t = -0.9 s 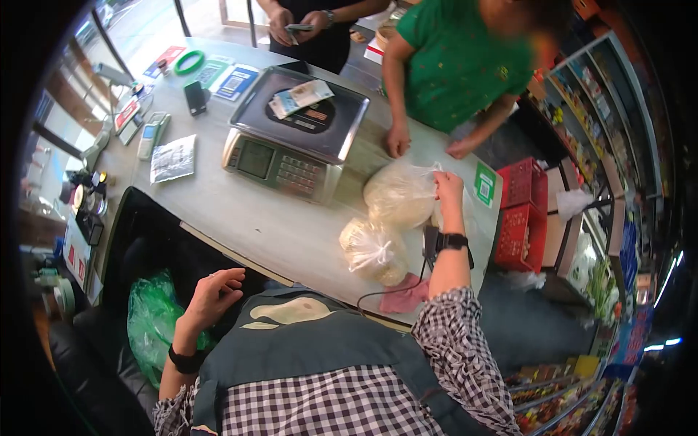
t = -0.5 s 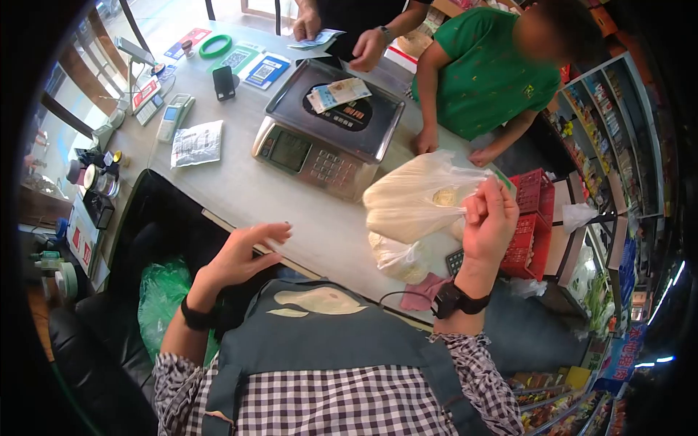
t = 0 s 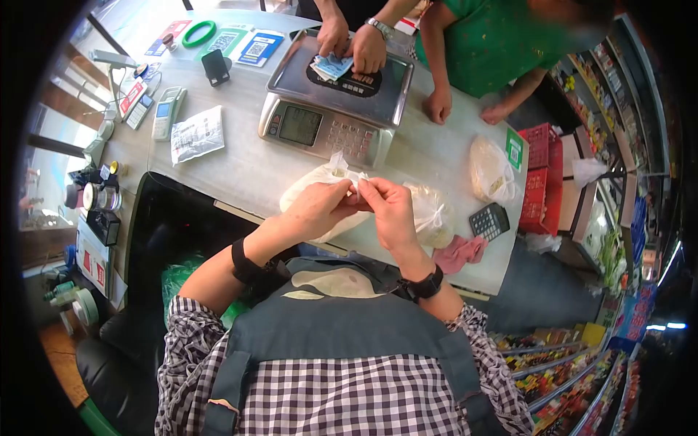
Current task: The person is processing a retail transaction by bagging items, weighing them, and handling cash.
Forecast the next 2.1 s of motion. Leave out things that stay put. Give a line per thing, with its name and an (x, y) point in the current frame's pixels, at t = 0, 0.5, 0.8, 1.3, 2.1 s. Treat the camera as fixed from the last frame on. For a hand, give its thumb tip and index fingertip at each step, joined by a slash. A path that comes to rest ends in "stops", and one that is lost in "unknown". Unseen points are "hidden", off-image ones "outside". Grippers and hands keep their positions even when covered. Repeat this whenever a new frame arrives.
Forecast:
large plastic bag of noodles: (320, 196) (343, 201) (345, 201) (375, 202) (375, 202)
left hand: (356, 213)/(353, 198) (296, 182)/(306, 162) (292, 206)/(299, 192) (376, 228)/(394, 209) (426, 222)/(435, 216)
right hand: (368, 180)/(356, 189) (426, 222)/(419, 232) (431, 248)/(428, 247) (436, 220)/(444, 211) (431, 231)/(440, 213)

